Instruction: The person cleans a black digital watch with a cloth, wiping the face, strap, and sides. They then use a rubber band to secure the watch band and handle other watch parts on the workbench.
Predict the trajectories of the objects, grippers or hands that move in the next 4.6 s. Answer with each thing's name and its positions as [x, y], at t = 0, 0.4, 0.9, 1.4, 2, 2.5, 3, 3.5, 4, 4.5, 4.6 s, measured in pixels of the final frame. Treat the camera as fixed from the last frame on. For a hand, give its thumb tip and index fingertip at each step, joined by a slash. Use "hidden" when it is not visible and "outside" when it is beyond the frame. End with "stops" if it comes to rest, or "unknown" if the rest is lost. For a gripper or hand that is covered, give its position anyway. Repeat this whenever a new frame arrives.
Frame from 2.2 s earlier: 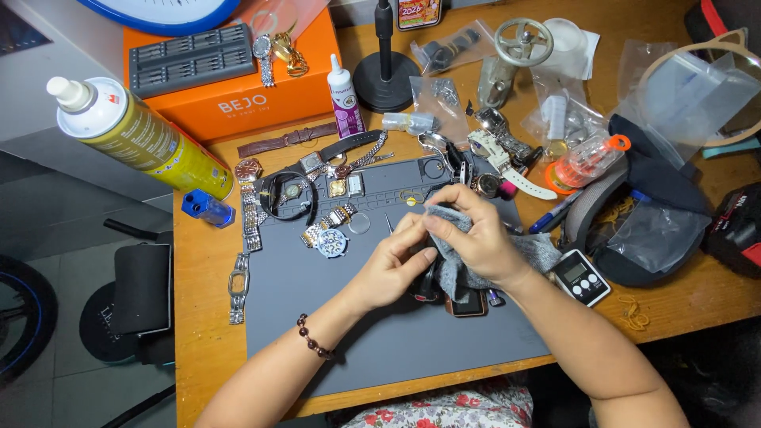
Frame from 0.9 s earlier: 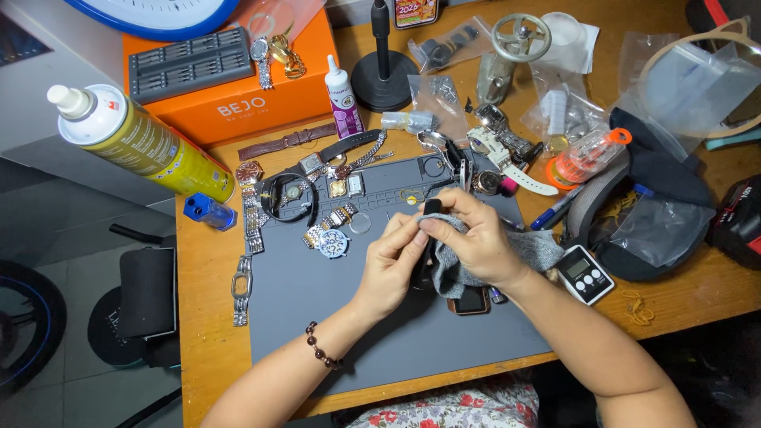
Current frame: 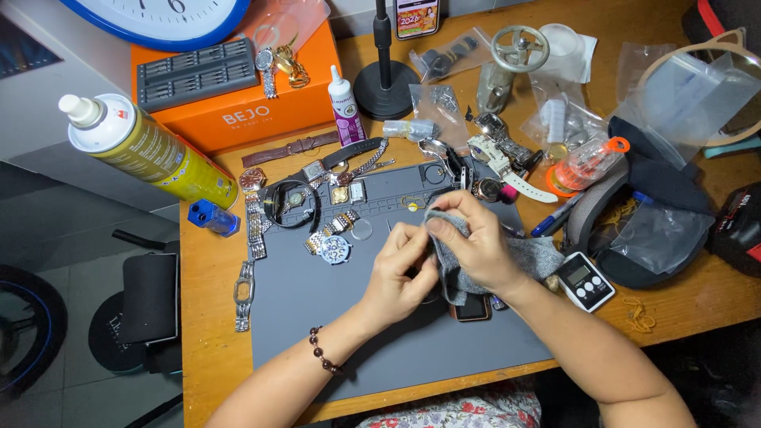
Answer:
black digital watch with red buttons: [433, 276] [443, 263] [427, 286] [414, 240] [419, 276] [428, 264] [432, 222] [441, 234] [456, 243] [457, 247] [446, 247]
grey cleaning cloth: [466, 262] [468, 255] [465, 260] [482, 242] [489, 262] [466, 261] [487, 248] [467, 256] [496, 243] [504, 240] [496, 241]
left hand: [436, 259]/[436, 220] [435, 265]/[442, 228] [431, 257]/[439, 240] [408, 228]/[420, 207] [410, 223]/[429, 212] [427, 239]/[414, 191] [435, 247]/[431, 215] [443, 253]/[434, 202] [449, 266]/[453, 244] [456, 276]/[462, 255] [429, 251]/[450, 234]
right hand: [430, 221]/[430, 209] [441, 207]/[440, 228] [425, 224]/[431, 211] [478, 173]/[475, 183] [401, 242]/[422, 240] [433, 210]/[439, 224] [476, 177]/[463, 172] [431, 220]/[448, 237] [477, 179]/[498, 217] [523, 152]/[507, 186] [520, 150]/[498, 182]

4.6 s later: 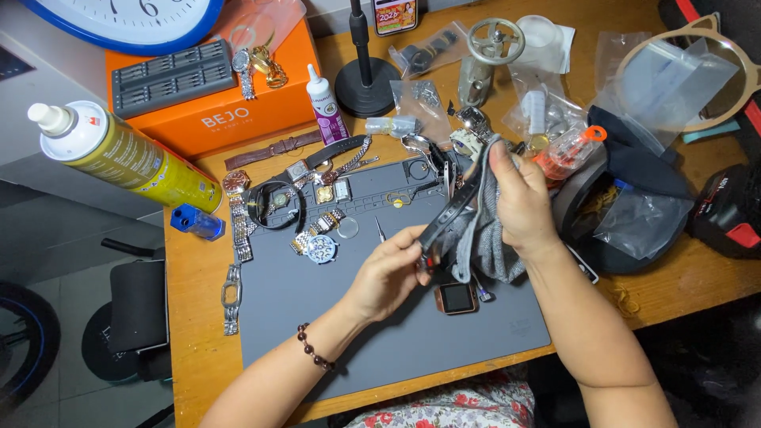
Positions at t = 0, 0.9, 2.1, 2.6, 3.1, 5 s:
black digital watch with red buttons: [433, 240] [399, 248] [420, 251] [424, 254] [414, 254] [396, 220]
grey cleaning cloth: [482, 232] [496, 226] [491, 255] [499, 253] [488, 255] [612, 33]
left hand: [416, 245]/[437, 228] [379, 220]/[404, 221] [387, 225]/[404, 225] [386, 225]/[403, 224] [383, 218]/[402, 221] [378, 236]/[391, 206]
right hand: [501, 141]/[481, 173] [505, 146]/[517, 127] [385, 261]/[393, 239] [385, 245]/[398, 247] [382, 258]/[391, 235] outside

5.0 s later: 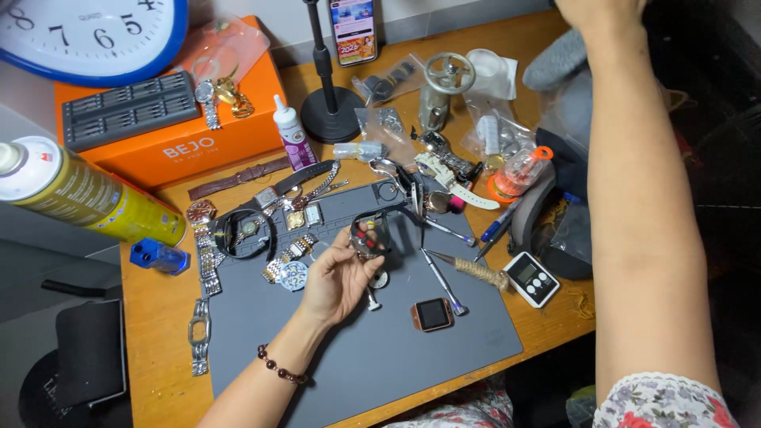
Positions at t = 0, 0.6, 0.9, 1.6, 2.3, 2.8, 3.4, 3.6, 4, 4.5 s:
black digital watch with red buttons: [369, 235] [348, 221] [335, 231] [332, 229] [329, 231] [327, 231] [336, 232] [337, 229] [337, 234] [342, 235]
grey cleaning cloth: [556, 62] [554, 111] stops
left hand: [352, 252]/[364, 222] [340, 233]/[343, 205] [336, 246]/[330, 214] [339, 251]/[319, 215] [334, 250]/[323, 215] [335, 252]/[315, 214] [339, 256]/[320, 219] [339, 252]/[323, 215] [343, 257]/[327, 218] [346, 258]/[328, 219]
right hand: [553, 5]/[562, 3] [384, 221]/[377, 218] [357, 254]/[344, 231] [357, 270]/[349, 229] [357, 278]/[345, 235] [356, 286]/[344, 235] [363, 288]/[350, 238] [363, 288]/[351, 235] [368, 274]/[357, 228] [367, 270]/[357, 226]

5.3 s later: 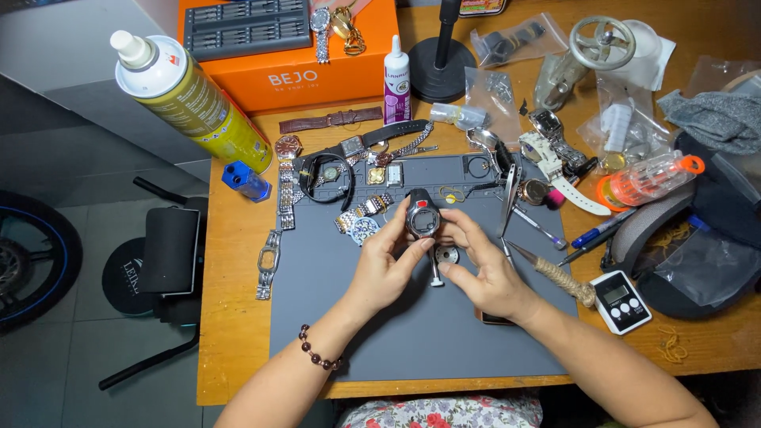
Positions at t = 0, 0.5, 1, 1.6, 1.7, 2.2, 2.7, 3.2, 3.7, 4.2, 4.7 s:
black digital watch with red buttons: [422, 218] [421, 214] [417, 212] [433, 224] [435, 227] [441, 242] [440, 223] [433, 223] [432, 224] [433, 225] [438, 216]
left hand: [427, 244]/[409, 198] [427, 242]/[410, 196] [421, 237]/[416, 194] [438, 253]/[436, 223] [435, 252]/[439, 228] [436, 253]/[440, 229] [428, 239]/[428, 214] [420, 232]/[424, 207] [424, 237]/[427, 212] [421, 237]/[427, 211] [413, 233]/[422, 215]
right hand: [442, 268]/[441, 209] [442, 268]/[438, 209] [444, 265]/[440, 208] [470, 226]/[465, 197] [464, 231]/[455, 203] [444, 253]/[441, 225] [443, 246]/[444, 220] [440, 247]/[450, 208] [442, 244]/[448, 219] [442, 245]/[453, 217] [448, 240]/[455, 207]

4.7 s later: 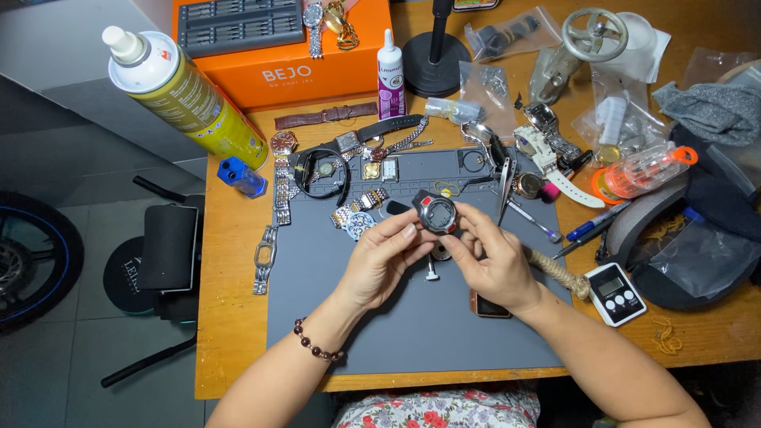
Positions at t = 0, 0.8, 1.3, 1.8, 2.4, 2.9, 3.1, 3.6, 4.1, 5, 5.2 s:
black digital watch with red buttons: [436, 213] [434, 218] [428, 219] [380, 219] [406, 244] [371, 229] [387, 240] [433, 250] [430, 245] [428, 250] [423, 249]
left hand: [411, 230]/[420, 212] [408, 227]/[419, 201] [405, 227]/[417, 200] [365, 213]/[379, 184] [403, 229]/[413, 221] [348, 197]/[380, 206] [362, 206]/[397, 218] [413, 243]/[418, 206] [402, 231]/[410, 196] [420, 252]/[414, 214] [432, 261]/[429, 234]
right hand: [446, 236]/[453, 203] [455, 248]/[429, 233] [462, 243]/[446, 230] [653, 196]/[647, 173] [423, 351]/[404, 323] [403, 354]/[387, 335] [408, 332]/[386, 320] [482, 212]/[467, 208] [454, 241]/[441, 217] [447, 244]/[440, 224] [441, 250]/[435, 227]

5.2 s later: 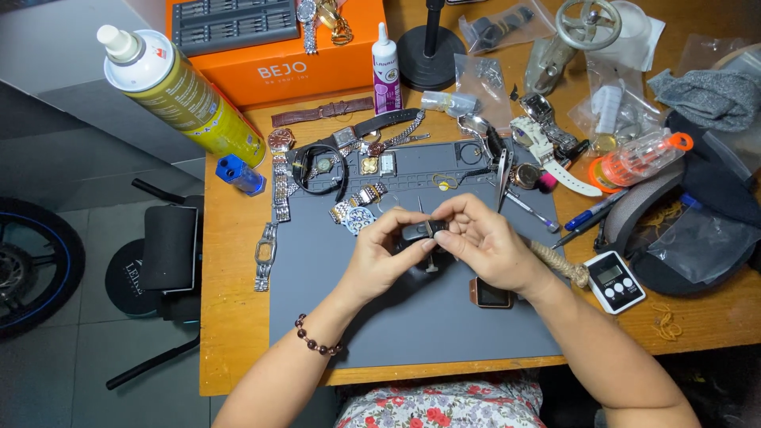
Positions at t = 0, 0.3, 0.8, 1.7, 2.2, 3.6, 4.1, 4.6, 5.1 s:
black digital watch with red buttons: [423, 235] [434, 238] [452, 217] [444, 221] [410, 188] [431, 186] [442, 186] [440, 184] [425, 182]
left hand: [433, 247]/[430, 221] [443, 244]/[432, 217] [459, 231]/[451, 204] [408, 198]/[420, 179] [381, 179]/[407, 167] [444, 231]/[446, 189] [447, 234]/[442, 191] [441, 225]/[438, 181] [431, 213]/[432, 184]
right hand: [441, 235]/[435, 213] [427, 248]/[436, 213] [494, 181]/[489, 188] [487, 178]/[482, 180] [437, 228]/[441, 204] [448, 211]/[445, 199] [453, 205]/[448, 205] [450, 204]/[447, 219] [448, 209]/[444, 205]

